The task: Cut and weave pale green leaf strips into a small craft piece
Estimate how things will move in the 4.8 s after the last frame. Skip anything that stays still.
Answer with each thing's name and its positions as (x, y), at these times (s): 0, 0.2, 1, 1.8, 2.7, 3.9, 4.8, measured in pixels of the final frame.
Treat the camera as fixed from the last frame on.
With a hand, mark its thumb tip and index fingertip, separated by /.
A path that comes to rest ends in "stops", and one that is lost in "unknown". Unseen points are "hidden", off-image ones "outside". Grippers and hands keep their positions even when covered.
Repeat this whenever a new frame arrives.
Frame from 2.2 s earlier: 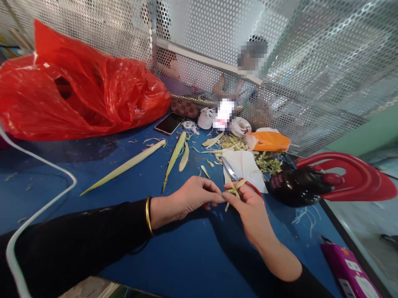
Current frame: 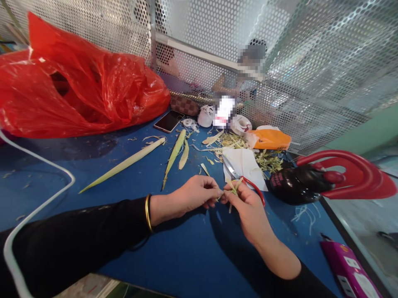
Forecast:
pale green woven leaf piece: (233, 190) (233, 191) (232, 194) (234, 193) (234, 187) (237, 182) (225, 194)
left hand: (224, 193)/(220, 199) (226, 196)/(220, 200) (216, 187)/(216, 193) (226, 201)/(218, 206) (219, 177)/(216, 188) (219, 171)/(213, 183) (228, 190)/(225, 198)
right hand: (224, 190)/(225, 191) (224, 189)/(226, 189) (224, 193)/(227, 191) (225, 191)/(228, 191) (236, 182)/(237, 184) (237, 185)/(238, 184) (226, 189)/(224, 193)

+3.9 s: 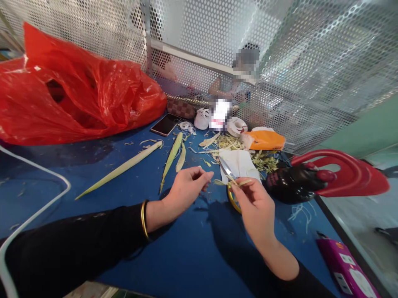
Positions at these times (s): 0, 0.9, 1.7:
pale green woven leaf piece: (234, 184) (222, 196) (226, 197)
left hand: (215, 174)/(209, 185) (225, 192)/(222, 200) (228, 201)/(222, 204)
right hand: (234, 186)/(235, 186) (222, 191)/(222, 195) (224, 191)/(224, 193)

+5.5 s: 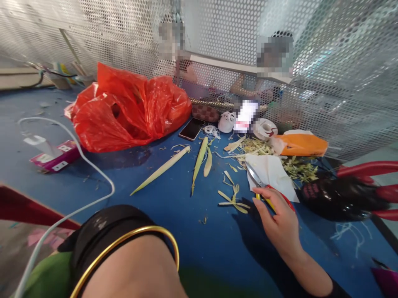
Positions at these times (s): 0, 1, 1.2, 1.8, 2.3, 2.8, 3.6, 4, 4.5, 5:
right hand: (257, 198)/(254, 191) (266, 200)/(259, 195) (260, 207)/(252, 195) (245, 218)/(234, 204) (244, 219)/(233, 204) (252, 213)/(239, 205) (251, 204)/(246, 206) (251, 201)/(247, 204) (252, 201)/(247, 204) (245, 211)/(242, 212)

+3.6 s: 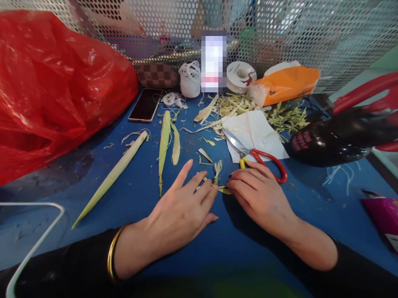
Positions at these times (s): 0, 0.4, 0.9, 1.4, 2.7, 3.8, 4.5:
left hand: (218, 214)/(216, 188) (217, 216)/(220, 190) (216, 217)/(218, 193) (217, 219)/(219, 189) (220, 219)/(220, 187) (203, 186)/(212, 178) (201, 186)/(210, 179)
right hand: (232, 185)/(228, 188) (232, 182)/(228, 185) (233, 181)/(229, 185) (226, 197)/(224, 197) (230, 194)/(220, 188) (237, 188)/(226, 181) (224, 207)/(213, 188)

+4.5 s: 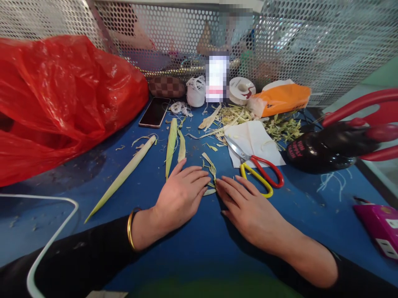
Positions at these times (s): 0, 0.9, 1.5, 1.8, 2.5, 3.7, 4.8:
pale green woven leaf piece: (215, 185) (221, 187) (222, 178) (229, 186) (229, 189) (223, 194) (224, 194)
left hand: (205, 186)/(213, 180) (213, 181)/(220, 182) (213, 179)/(214, 178) (224, 191)/(218, 188) (236, 201)/(231, 193) (224, 187)/(221, 198) (221, 188)/(222, 198)
right hand: (225, 207)/(215, 190) (242, 182)/(234, 172) (251, 174)/(244, 169) (246, 180)/(238, 184) (239, 191)/(236, 190) (234, 199)/(231, 206) (235, 194)/(233, 199)

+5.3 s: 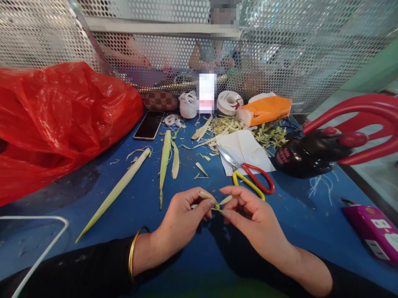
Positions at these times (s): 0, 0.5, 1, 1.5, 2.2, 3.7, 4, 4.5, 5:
pale green woven leaf piece: (217, 206) (218, 209) (218, 208) (220, 209) (219, 208) (219, 200) (220, 197) (220, 199) (215, 200)
left hand: (215, 199)/(215, 210) (217, 204)/(215, 210) (218, 202)/(213, 208) (218, 202)/(212, 208) (222, 210)/(219, 210) (219, 201)/(220, 195) (218, 201)/(222, 193) (223, 207)/(222, 198) (222, 205)/(216, 206)
right hand: (225, 209)/(221, 193) (220, 212)/(221, 215) (221, 211)/(222, 214) (227, 200)/(230, 212) (228, 206)/(225, 194) (233, 209)/(228, 204) (215, 216)/(218, 215) (219, 210)/(226, 218) (223, 207)/(223, 211)

